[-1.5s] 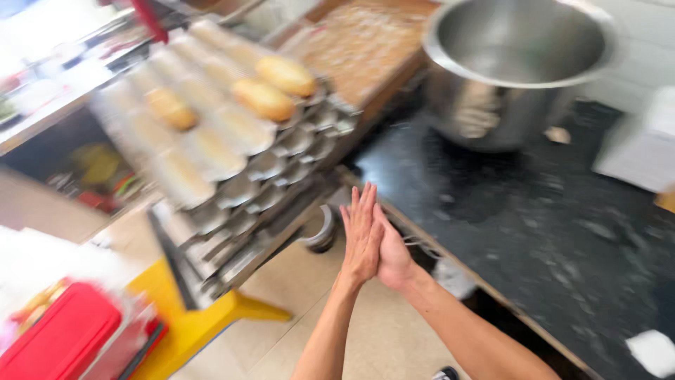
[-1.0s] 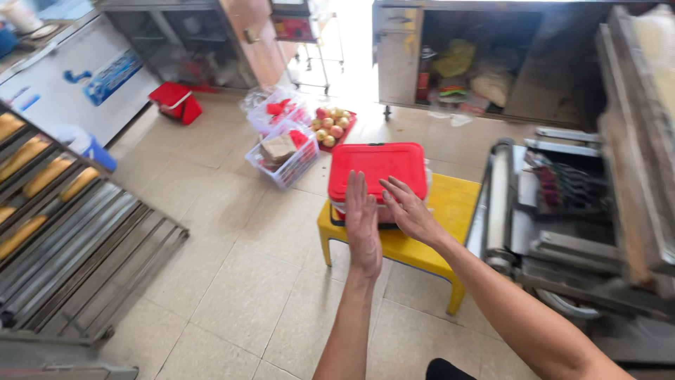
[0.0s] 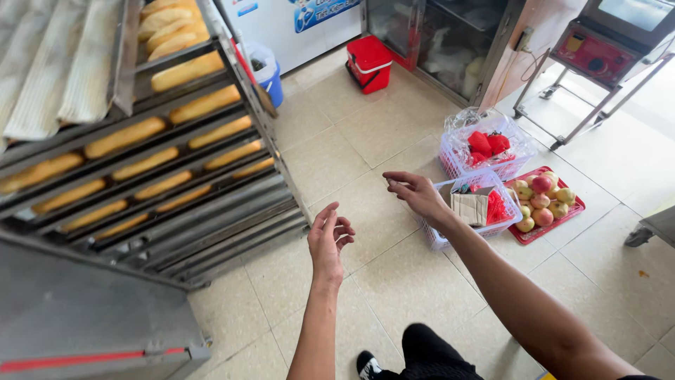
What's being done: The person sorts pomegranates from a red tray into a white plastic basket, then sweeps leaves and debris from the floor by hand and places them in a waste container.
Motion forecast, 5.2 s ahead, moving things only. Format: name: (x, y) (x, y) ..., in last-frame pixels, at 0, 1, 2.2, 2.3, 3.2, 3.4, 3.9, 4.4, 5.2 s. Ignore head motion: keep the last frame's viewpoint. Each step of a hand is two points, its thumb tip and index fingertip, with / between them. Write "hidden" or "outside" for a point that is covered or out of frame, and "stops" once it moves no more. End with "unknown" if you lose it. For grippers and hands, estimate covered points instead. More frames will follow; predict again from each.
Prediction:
left hand: (334, 214)/(339, 204) outside outside outside outside outside outside outside outside
right hand: (392, 184)/(385, 176) outside outside outside outside outside outside outside outside

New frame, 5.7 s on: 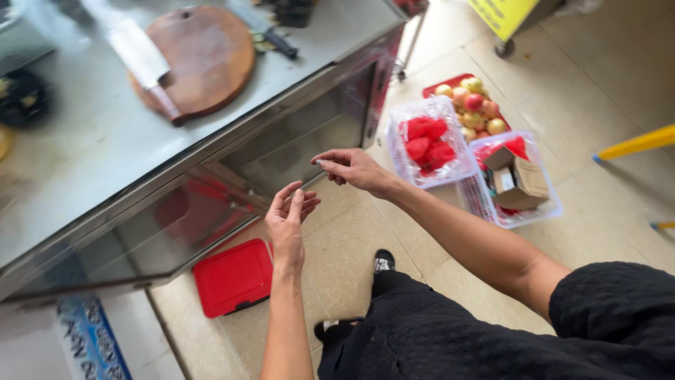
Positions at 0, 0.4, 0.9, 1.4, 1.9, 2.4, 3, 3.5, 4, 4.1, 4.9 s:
bundle of clear plastic, red foam nets and pink paper: (428, 142) (428, 142) (428, 142) (428, 142) (424, 143) (430, 138) (427, 154) (429, 157) (426, 160) (426, 161) (428, 166)
left hand: (300, 193)/(302, 184) (409, 138)/(391, 123) (439, 123)/(427, 111) (427, 145)/(419, 140) (423, 119)/(416, 111) (429, 141)/(416, 121) (437, 161)/(438, 158) (416, 138)/(404, 131) (409, 142)/(410, 140) (414, 144)/(415, 143) (413, 148)/(409, 141)
right hand: (322, 166)/(314, 164) (461, 156)/(455, 153) (480, 169)/(479, 167) (447, 180)/(442, 180) (429, 164)/(431, 160) (433, 162)/(435, 162) (420, 156)/(416, 154) (425, 163)/(429, 155) (420, 150)/(417, 126) (421, 142)/(413, 125) (425, 146)/(419, 133)

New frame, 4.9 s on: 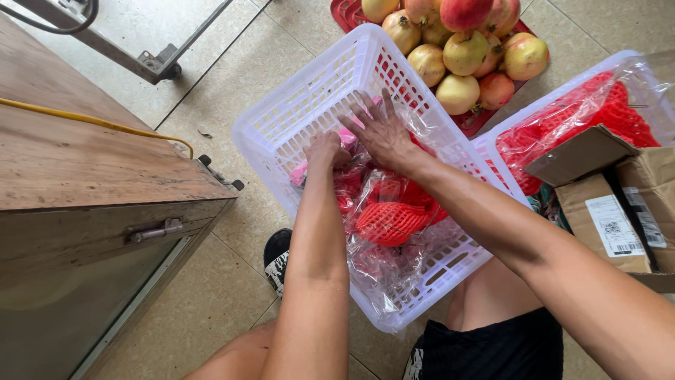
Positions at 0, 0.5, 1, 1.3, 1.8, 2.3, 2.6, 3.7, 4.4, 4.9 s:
white plastic basket: (378, 177) (378, 177) (375, 196) (365, 189) (370, 199) (362, 205) (371, 203) (314, 155) (333, 153) (338, 147)
bundle of clear plastic, red foam nets and pink paper: (388, 206) (384, 213) (411, 243) (421, 243) (414, 248) (419, 252) (425, 267) (379, 225) (389, 210) (395, 206)
left hand: (344, 159)/(333, 139) (352, 178)/(335, 157) (383, 204)/(359, 195) (398, 218)/(360, 191) (388, 226)/(364, 201) (406, 233)/(361, 206) (408, 257)/(387, 203) (357, 201)/(349, 171) (358, 201)/(353, 176) (357, 194)/(359, 165)
right hand: (370, 147)/(347, 120) (356, 144)/(358, 141) (401, 194)/(394, 184) (423, 211)/(409, 188) (433, 228)/(419, 199) (418, 218)/(389, 198) (427, 226)/(403, 205) (377, 175)/(359, 152) (388, 102)/(396, 80) (411, 109)/(422, 72)

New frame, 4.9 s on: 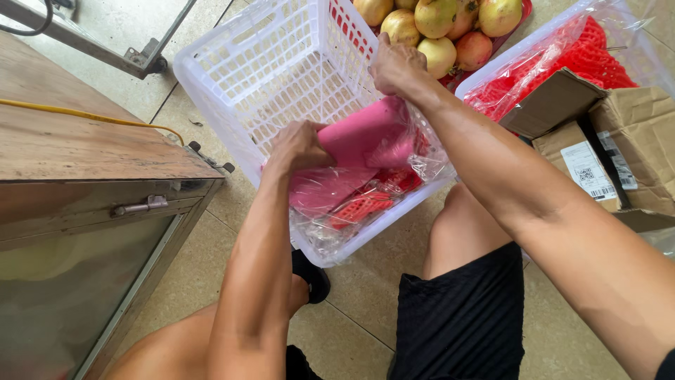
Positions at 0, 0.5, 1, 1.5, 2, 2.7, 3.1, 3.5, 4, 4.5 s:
white plastic basket: (316, 121) (317, 114) (318, 111) (316, 108) (358, 132) (372, 141) stops
white plastic basket with cardboard and packing waste: (580, 127) (580, 127) (580, 127) (627, 141) (671, 140) outside stops
bundle of clear plastic, red foam nets and pink paper: (359, 169) (374, 136) (374, 130) (365, 138) (393, 154) (399, 154) (389, 154) (385, 153) (381, 154) (372, 152)
left hand: (330, 163)/(332, 135) (349, 142)/(328, 128) (345, 137)/(325, 135) (331, 135)/(324, 131) (363, 149)/(356, 149) (364, 154)/(360, 154) (344, 151)/(345, 153) (348, 149)/(348, 152) (349, 150)/(349, 156) (330, 147)/(328, 154)
right hand: (379, 75)/(387, 36) (386, 124)/(427, 97) (381, 137)/(431, 113) (467, 96)/(489, 62) (547, 115)/(539, 70) (407, 164)/(456, 159) (376, 160)/(410, 138) (416, 154)/(441, 170) (418, 150)/(403, 160) (404, 150)/(387, 170)

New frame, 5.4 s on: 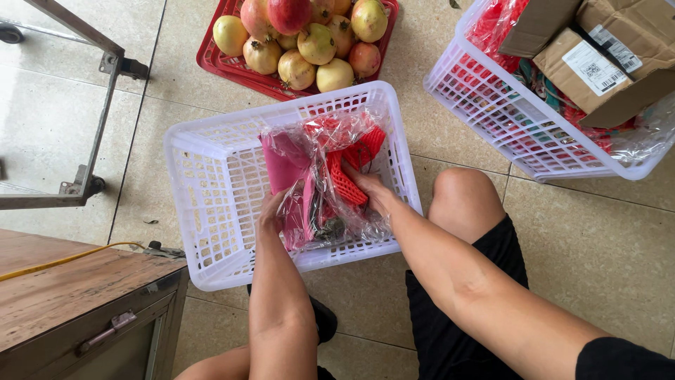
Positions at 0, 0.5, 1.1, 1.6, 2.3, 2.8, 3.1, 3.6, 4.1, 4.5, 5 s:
white plastic basket: (293, 185) (293, 185) (293, 185) (293, 185) (293, 185) (296, 191) (314, 176) stops
bundle of clear plastic, red foam nets and pink paper: (322, 179) (322, 182) (315, 165) (322, 160) (316, 153) (318, 162) (339, 153) (348, 151) (349, 159) stops
left hand: (294, 183)/(292, 186) (287, 184)/(287, 187) (280, 176)/(279, 173) (275, 177)/(307, 166) (333, 235)/(281, 237) (349, 252)/(269, 265) (246, 255)/(206, 256) (282, 191)/(253, 193) (264, 186)/(250, 188) (279, 192)/(267, 190) (293, 178)/(287, 179)
right hand: (343, 162)/(338, 175) (331, 177)/(335, 183) (320, 186)/(319, 167) (321, 186)/(332, 175) (323, 161)/(327, 168) (310, 171)/(309, 176) (357, 166)/(352, 171) (372, 176)/(366, 179) (372, 174)/(364, 175) (368, 174)/(358, 176) (371, 174)/(365, 174)

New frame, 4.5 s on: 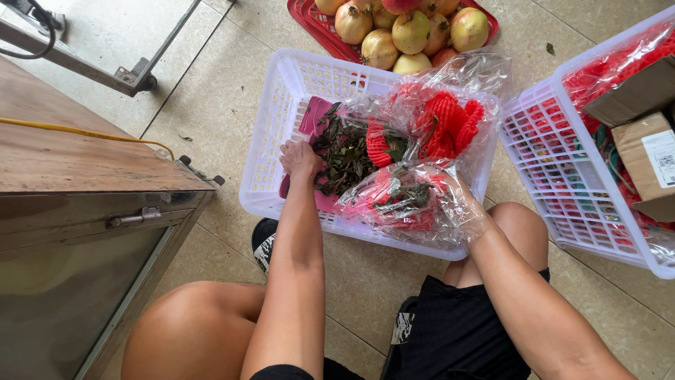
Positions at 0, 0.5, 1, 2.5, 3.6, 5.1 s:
bundle of clear plastic, red foam nets and pink paper: (401, 153) (407, 154) (421, 133) (401, 151) (399, 155) outside
left hand: (317, 160)/(306, 153) (342, 151)/(335, 150) (378, 158)/(378, 161) (326, 214)/(323, 225) (321, 223)/(286, 191) (544, 155)/(543, 135)
right hand: (423, 173)/(411, 172) (421, 175)/(413, 173) (431, 163)/(423, 160) (395, 166)/(389, 164) (402, 143)/(393, 143) outside

